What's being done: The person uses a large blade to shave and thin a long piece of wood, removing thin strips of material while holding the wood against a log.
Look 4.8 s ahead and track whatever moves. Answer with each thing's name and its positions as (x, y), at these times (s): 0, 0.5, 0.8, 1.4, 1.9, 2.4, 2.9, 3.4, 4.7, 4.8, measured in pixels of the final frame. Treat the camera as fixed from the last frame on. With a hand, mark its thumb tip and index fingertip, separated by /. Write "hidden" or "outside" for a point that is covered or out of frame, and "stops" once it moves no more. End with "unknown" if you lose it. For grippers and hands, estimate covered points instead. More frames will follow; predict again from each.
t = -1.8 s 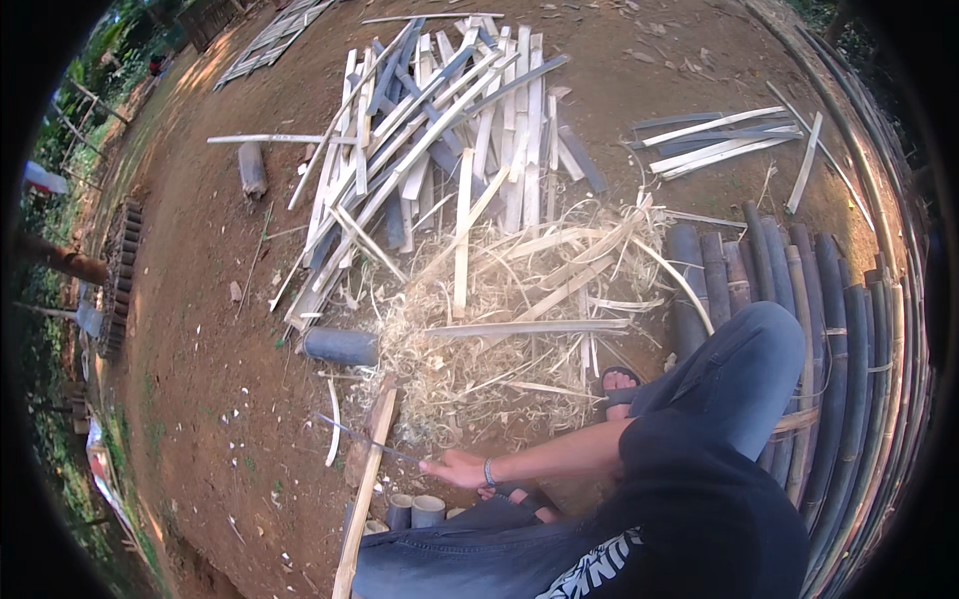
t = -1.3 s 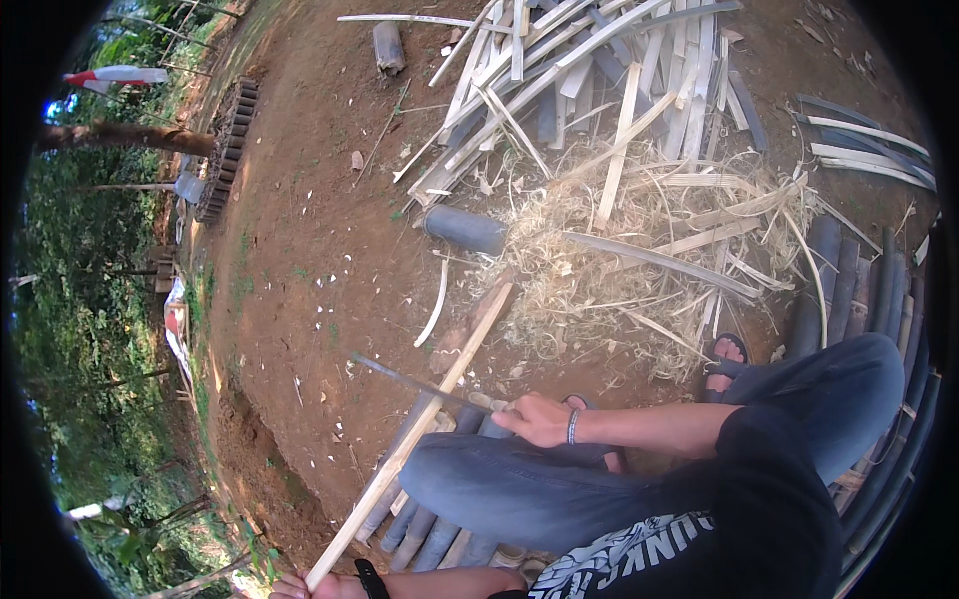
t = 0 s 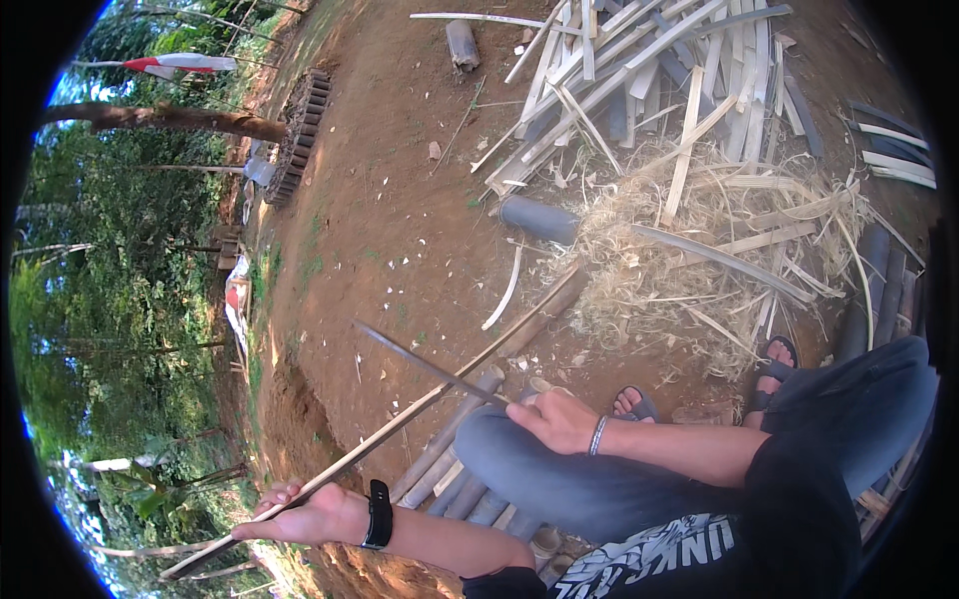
long bamboo strip: (399, 421) (395, 446) (390, 460) (410, 431) (423, 417) (425, 407) stops
machete: (439, 371) (450, 370) (486, 344) (496, 344) (574, 305) (487, 335) (471, 349) (473, 351) (573, 296) (533, 302)
left hand: (235, 541)/(269, 513) (248, 562)/(282, 530) (261, 568)/(287, 532) (260, 547)/(292, 526) (259, 541)/(291, 521) (258, 531)/(286, 510) (254, 524)/(282, 504) stops
right hand: (520, 402)/(551, 422) (525, 418)/(553, 426) (551, 405)/(574, 429) (561, 378)/(594, 405) (581, 347)/(605, 383) (547, 376)/(577, 403) (536, 386)/(576, 399) (532, 385)/(572, 403) (592, 317)/(613, 351) (575, 334)/(602, 362)

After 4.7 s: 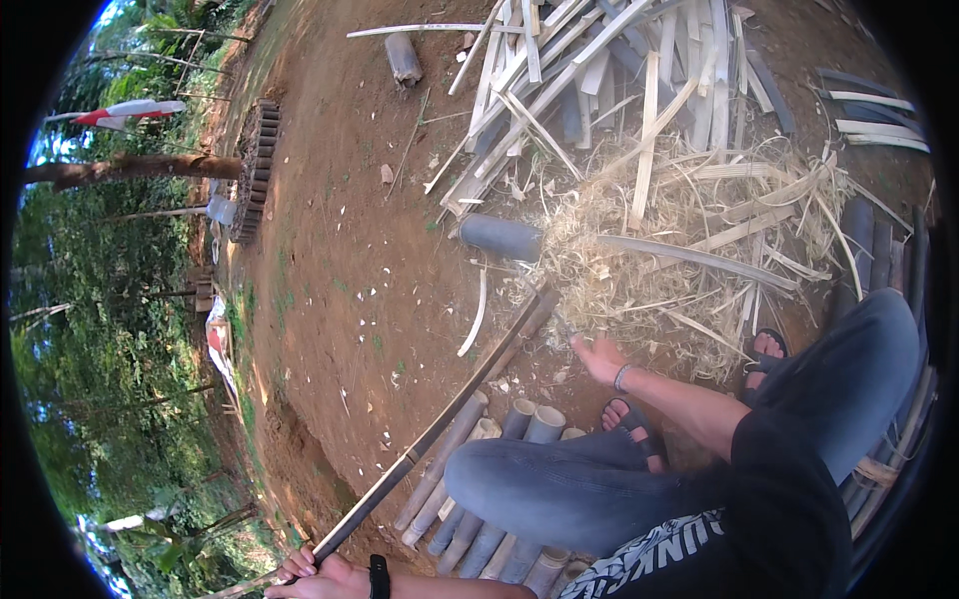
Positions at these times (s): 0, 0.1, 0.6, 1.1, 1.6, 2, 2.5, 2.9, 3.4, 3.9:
long bamboo strip: (405, 460) (404, 457) (402, 462) (381, 495) (393, 473) (397, 457) (399, 449) (398, 463) (358, 520) (341, 531)
machete: (542, 319) (502, 331) (529, 322) (399, 422) (429, 409) (464, 356) (561, 288) (539, 301) (518, 333) (439, 373)
left hand: (268, 595)/(290, 573) (268, 594)/(289, 573) (266, 593)/(288, 573) outside/(297, 583) (269, 597)/(292, 576) (262, 590)/(284, 571) (251, 584)/(275, 565) (254, 596)/(281, 577) outside/(275, 585) outside/(276, 580)
right hand: (565, 339)/(591, 369) (549, 358)/(582, 381) (559, 351)/(593, 373) (484, 460)/(532, 462) (507, 427)/(550, 433) (527, 381)/(564, 400) (567, 322)/(592, 352) (560, 336)/(586, 367) (548, 375)/(582, 407) (511, 423)/(553, 439)

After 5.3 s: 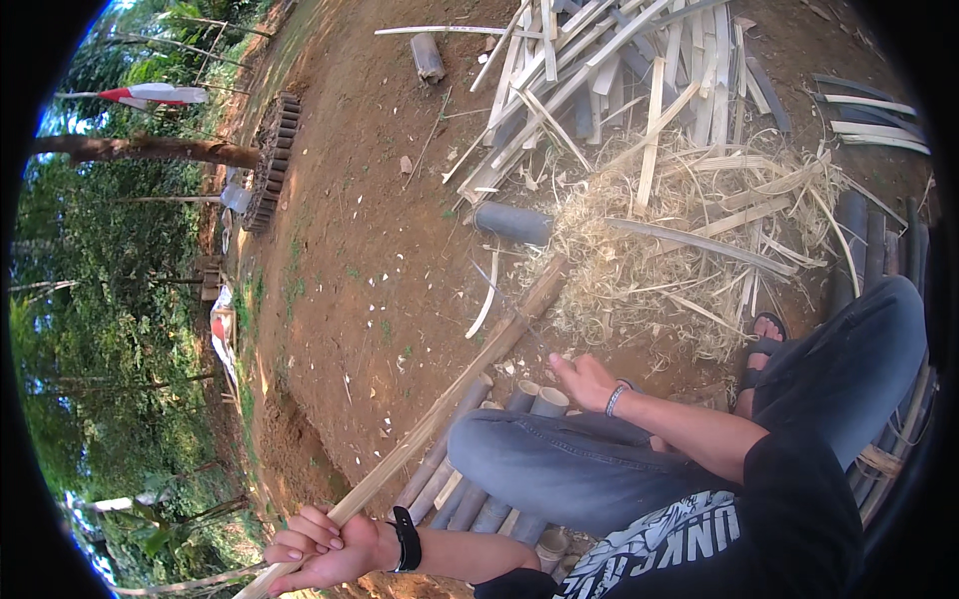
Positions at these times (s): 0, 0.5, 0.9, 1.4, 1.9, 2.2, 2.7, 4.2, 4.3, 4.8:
long bamboo strip: (417, 436) (421, 417) (429, 421) (427, 426) (429, 422) (428, 412) (433, 410) (438, 404) stops
machete: (512, 314) (462, 347) (448, 362) (435, 376) (443, 353) (473, 338) (486, 334) (483, 321) (456, 341) (523, 298)
right hand: (544, 366)/(577, 396) (510, 396)/(544, 422) (523, 401)/(560, 414) (522, 407)/(554, 417) (519, 395)/(555, 417) (526, 388)/(561, 412) (533, 379)/(570, 400) (533, 365)/(571, 391) (524, 375)/(563, 399) (551, 343)/(581, 375)

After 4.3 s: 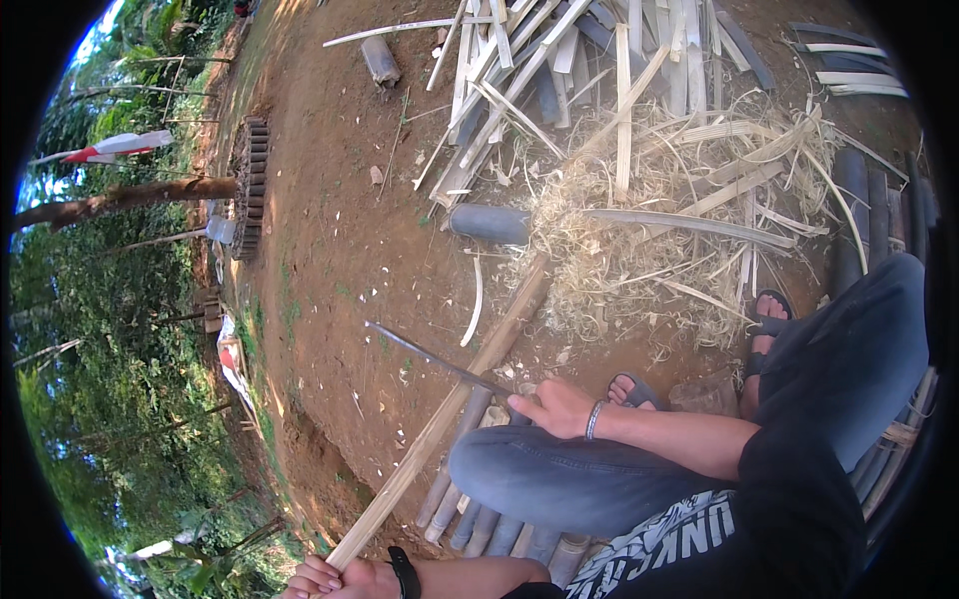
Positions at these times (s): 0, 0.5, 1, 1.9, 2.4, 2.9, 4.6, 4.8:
long bamboo strip: (429, 437) (425, 435) (429, 435) (430, 431) (432, 429) (434, 425) (383, 498) (385, 494)
machete: (442, 364) (508, 307) (474, 330) (487, 318) (500, 317) (542, 279) (515, 328) (437, 403)
right hand: (516, 392)/(560, 408) (542, 351)/(578, 379) (521, 379)/(565, 398) (536, 358)/(576, 378) (546, 345)/(583, 369) (562, 321)/(592, 349) (550, 382)/(581, 415) (522, 432)/(557, 436)

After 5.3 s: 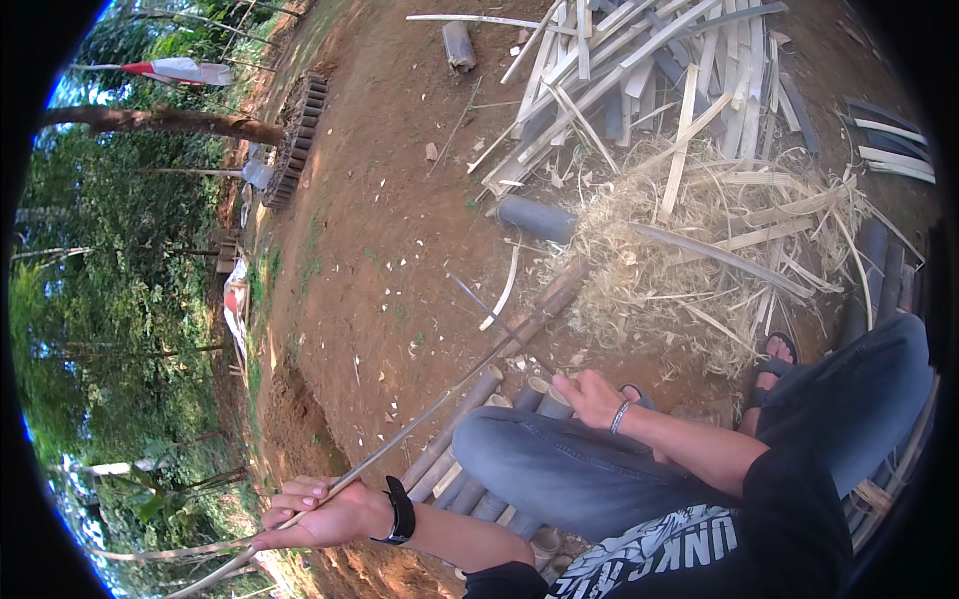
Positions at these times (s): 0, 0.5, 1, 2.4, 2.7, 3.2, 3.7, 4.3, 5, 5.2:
long bamboo strip: (405, 431) (427, 414) (433, 402) hidden hidden (429, 389) (432, 401) (429, 445) stops
machete: (505, 328) (492, 331) (507, 315) (556, 283) (566, 284) (584, 297) (582, 303) (547, 313) (451, 387) (459, 406)
right hand: (551, 385)/(579, 407) (545, 385)/(570, 411) (557, 364)/(587, 389) (580, 326)/(605, 356) (587, 327)/(611, 359) (599, 324)/(619, 357) (602, 327)/(618, 362) (575, 369)/(595, 404) (539, 457)/(563, 465) (542, 449)/(568, 452)

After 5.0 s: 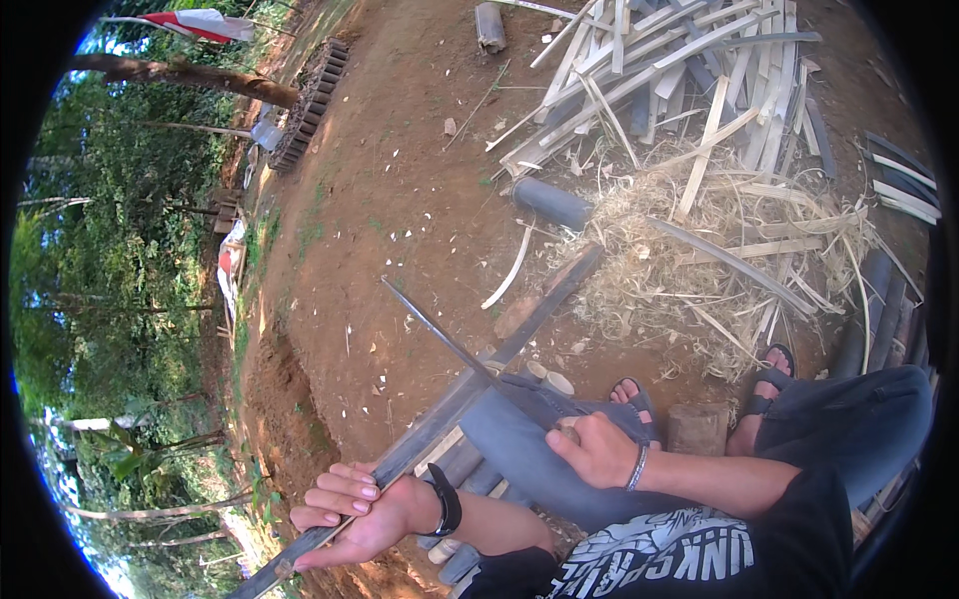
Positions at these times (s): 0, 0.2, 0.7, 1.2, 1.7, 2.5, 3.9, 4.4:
long bamboo strip: (441, 418) (440, 414) (439, 412) (420, 417) (432, 402) (445, 402) (462, 372) (453, 370)
machete: (462, 353) (466, 376) (459, 381) (480, 349) (470, 345) (528, 300) (541, 290) (531, 288)
left hand: (298, 568)/(333, 518) (295, 562)/(325, 514) (291, 557)/(319, 508) (277, 544)/(306, 494) (272, 542)/(303, 491) (274, 551)/(310, 499) (265, 542)/(302, 493) (254, 529)/(293, 481)
right hand: (549, 436)/(568, 447) (550, 428)/(572, 435) (546, 433)/(568, 436) (553, 414)/(574, 426) (549, 419)/(565, 425) (570, 375)/(593, 403) (570, 357)/(593, 389) (576, 338)/(598, 367)

